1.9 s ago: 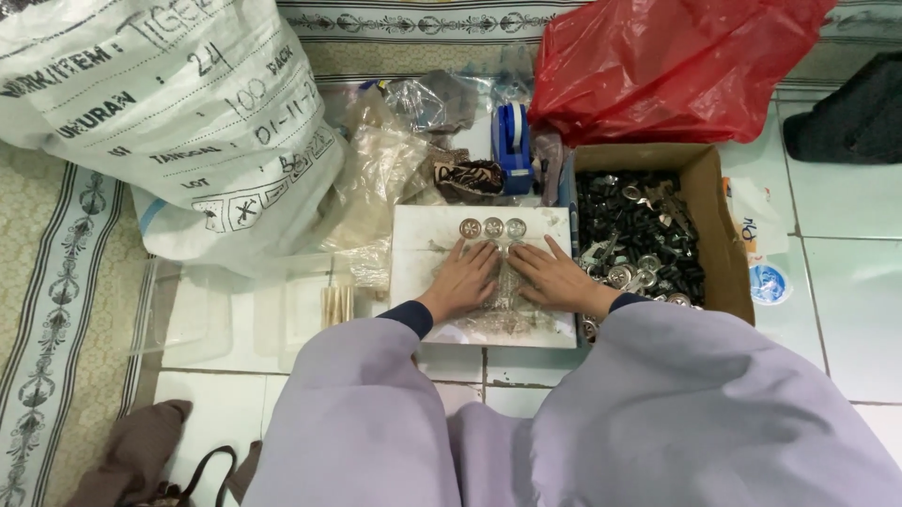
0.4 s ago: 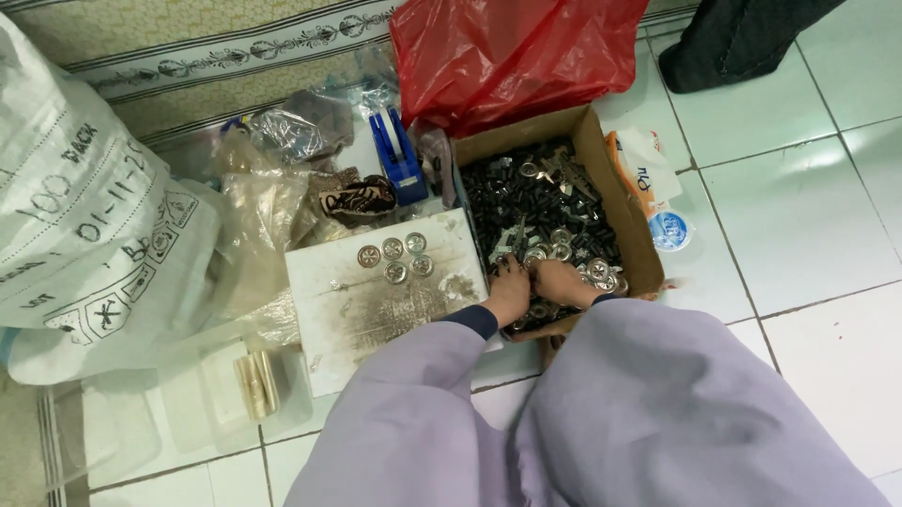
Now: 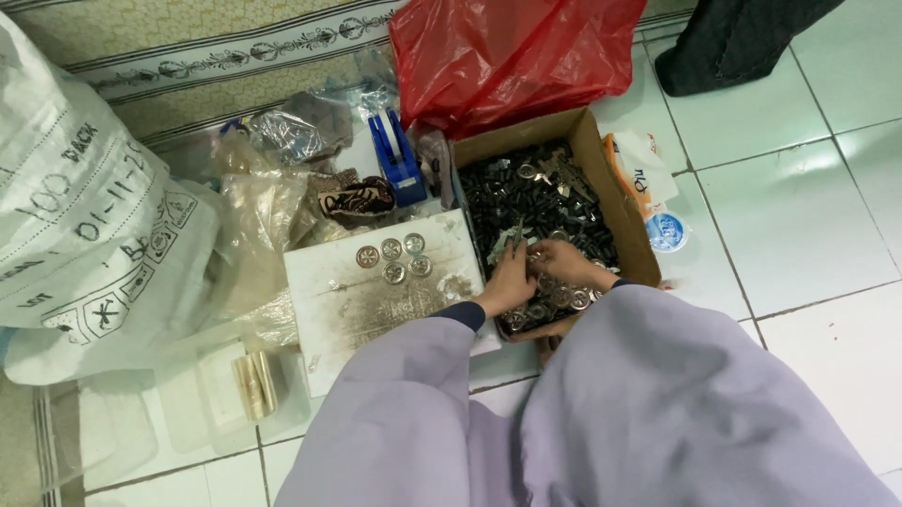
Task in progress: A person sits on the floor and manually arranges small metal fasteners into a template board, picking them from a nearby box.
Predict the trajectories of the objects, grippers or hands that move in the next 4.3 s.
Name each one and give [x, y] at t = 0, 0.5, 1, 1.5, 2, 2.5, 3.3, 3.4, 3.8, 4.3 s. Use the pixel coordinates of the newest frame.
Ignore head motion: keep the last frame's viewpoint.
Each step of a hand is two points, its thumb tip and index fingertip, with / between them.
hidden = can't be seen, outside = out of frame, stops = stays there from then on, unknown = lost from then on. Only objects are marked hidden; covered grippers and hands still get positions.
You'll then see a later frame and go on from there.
round silver metal fastener: [533, 255] [479, 269] [367, 286] hidden hidden hidden [366, 282] stops
left hand: [529, 276]/[522, 241] [474, 272]/[471, 263] [362, 292]/[366, 292] [381, 301]/[376, 282] [390, 310]/[381, 277] [391, 310]/[382, 278] [530, 317]/[527, 308] [525, 316]/[521, 315] [523, 295]/[529, 262] [528, 293]/[520, 268]
right hand: [532, 264]/[528, 250] [486, 265]/[482, 254] [420, 274]/[418, 261] [407, 298]/[394, 272] [410, 315]/[395, 279] [410, 315]/[397, 281] [531, 267]/[540, 238] [537, 279]/[540, 256] [543, 292]/[539, 264] [528, 275]/[530, 259]

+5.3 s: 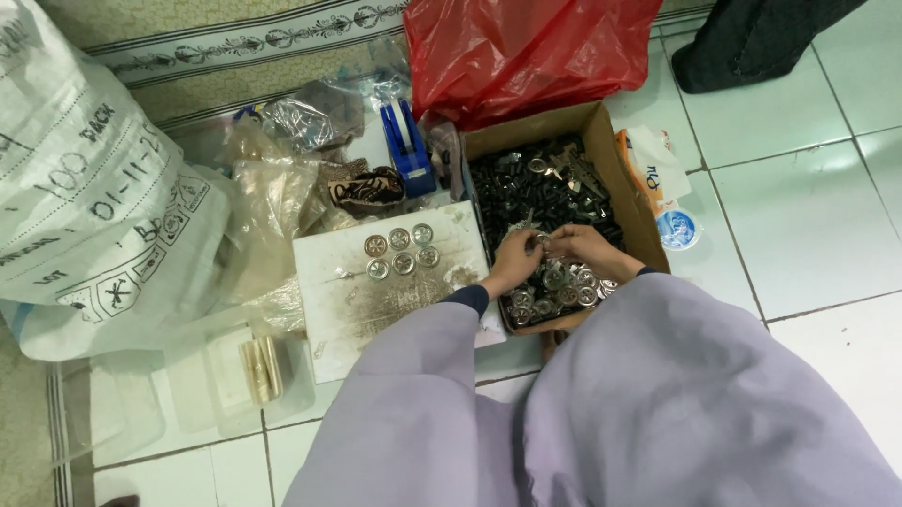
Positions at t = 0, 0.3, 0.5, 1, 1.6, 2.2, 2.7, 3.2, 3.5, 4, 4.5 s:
round silver metal fastener: [540, 241] [525, 234] [492, 253] [448, 273] hidden hidden hidden hidden [440, 267] stops
left hand: [541, 245]/[539, 233] [524, 240]/[515, 219] [486, 260]/[480, 239] [423, 267]/[419, 249] [434, 304]/[431, 275] [440, 308]/[434, 272] [440, 305]/[435, 273] [493, 282]/[489, 247] [535, 266]/[541, 237] [536, 256]/[536, 231] [530, 254]/[536, 241]
right hand: [543, 243]/[548, 243] [531, 238]/[532, 236] [494, 254]/[495, 254] [448, 274]/[452, 269] [447, 280]/[445, 262] [448, 291]/[437, 264] [450, 294]/[440, 264] [503, 239]/[504, 210] [560, 259]/[564, 223] [562, 268]/[556, 237] [550, 263]/[555, 238]

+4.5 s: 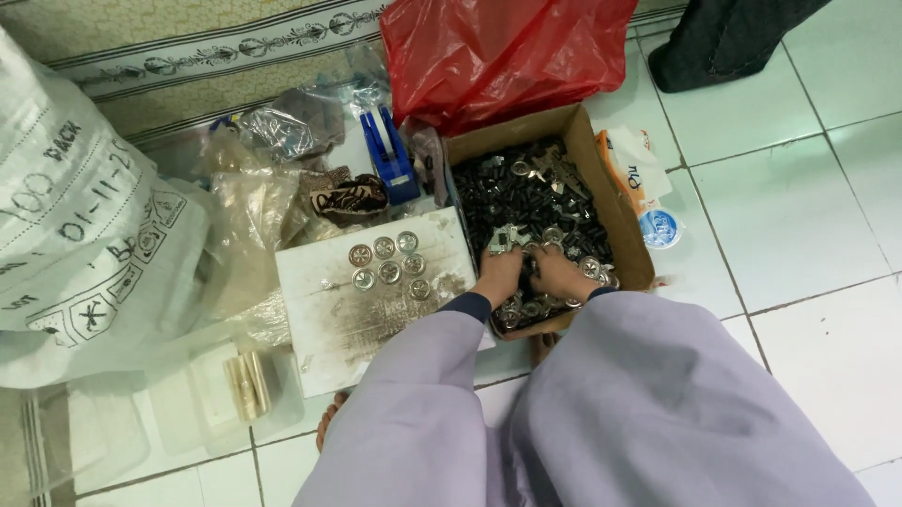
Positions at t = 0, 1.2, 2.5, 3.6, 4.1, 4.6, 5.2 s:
round silver metal fastener: hidden [493, 256] [389, 303] hidden [403, 293] stops
left hand: [511, 270]/[516, 256] [492, 256]/[488, 248] [392, 318]/[387, 295] [407, 323]/[405, 299] [492, 277]/[494, 255] [542, 286]/[540, 255] [530, 289]/[526, 268]
right hand: [530, 280]/[534, 253] [497, 259]/[499, 253] [396, 312]/[382, 306] [433, 310]/[420, 293] [499, 257]/[493, 229] [559, 300]/[546, 267] [548, 278]/[546, 263]

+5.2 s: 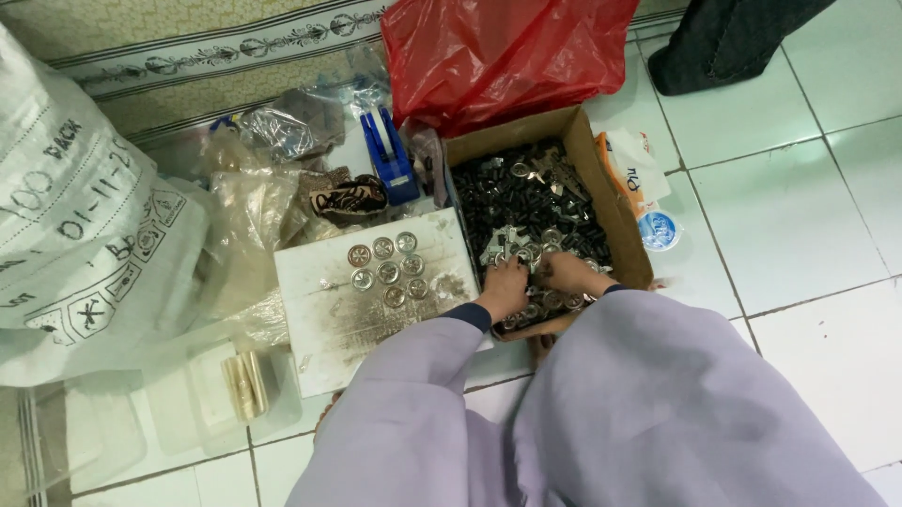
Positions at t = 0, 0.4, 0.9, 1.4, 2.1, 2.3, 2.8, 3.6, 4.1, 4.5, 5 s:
round silver metal fastener: hidden [534, 253] [527, 243] [530, 241] [525, 232] [517, 234] [510, 240] [470, 248] [396, 286] [385, 294] hidden
left hand: [524, 293]/[520, 272] [536, 260]/[531, 252] [524, 240]/[517, 240] [532, 231]/[529, 236] [528, 216]/[524, 224] [521, 220]/[526, 225] [506, 229]/[514, 232] [465, 248]/[468, 247] [390, 294]/[390, 290] [374, 299]/[373, 289] [396, 319]/[394, 290]
right hand: [541, 282]/[540, 267] [538, 260]/[541, 255] [536, 245]/[538, 235] [528, 250]/[536, 227] [522, 240]/[530, 218] [519, 240]/[518, 221] [529, 239]/[529, 231] [471, 249]/[476, 257] [402, 283]/[412, 277] [423, 303]/[413, 284] [432, 315]/[407, 289]

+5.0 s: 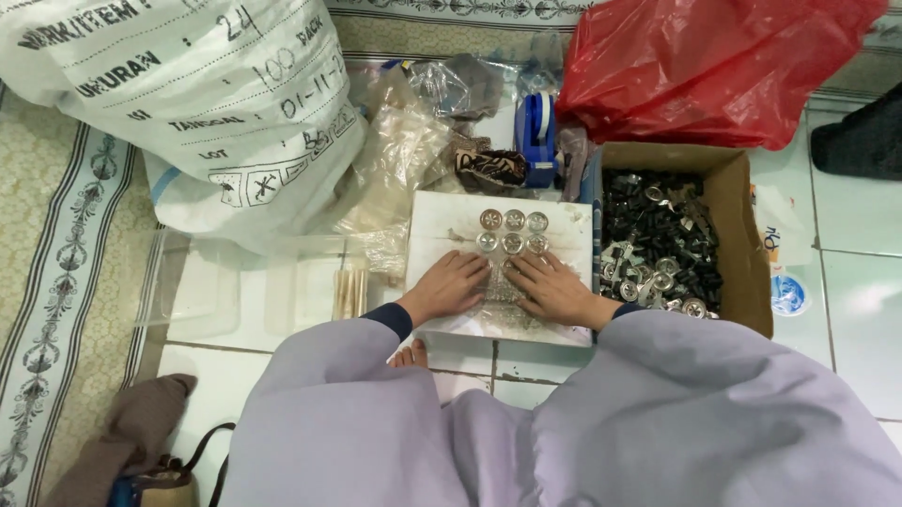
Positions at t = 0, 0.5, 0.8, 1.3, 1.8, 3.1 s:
left hand: [485, 296]/[491, 269] [490, 293]/[501, 260] [537, 273]/[544, 234] [626, 299]/[637, 270] [614, 297]/[618, 283] [644, 259]/[632, 263]
right hand: [517, 304]/[503, 272] [523, 301]/[511, 263] [603, 257]/[611, 224] [638, 335]/[644, 289] [625, 329]/[627, 306] [654, 253]/[644, 255]

